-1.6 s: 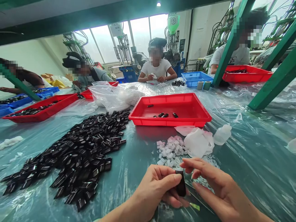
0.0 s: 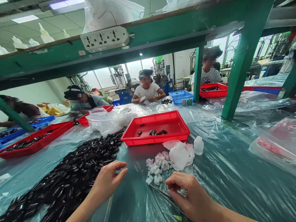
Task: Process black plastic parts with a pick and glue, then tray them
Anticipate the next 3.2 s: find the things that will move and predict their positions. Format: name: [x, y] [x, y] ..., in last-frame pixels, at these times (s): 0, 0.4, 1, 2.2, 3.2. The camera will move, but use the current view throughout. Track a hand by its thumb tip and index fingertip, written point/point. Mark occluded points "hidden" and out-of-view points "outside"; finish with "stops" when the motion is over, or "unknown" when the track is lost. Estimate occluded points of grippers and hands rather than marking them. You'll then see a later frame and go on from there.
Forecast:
glossy black plastic part: hidden hidden [156, 175] [164, 193] [164, 190]
right hand: [172, 190]/[166, 190] [168, 186]/[161, 180] [171, 195]/[163, 177] [168, 209]/[173, 221] [165, 199]/[165, 208]

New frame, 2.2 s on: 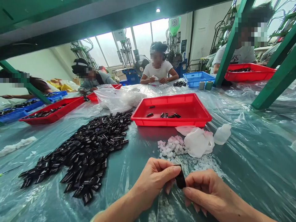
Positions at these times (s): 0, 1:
left hand: [181, 167]/[179, 182] [182, 171]/[183, 176]
right hand: [184, 193]/[189, 205] [183, 184]/[180, 192]

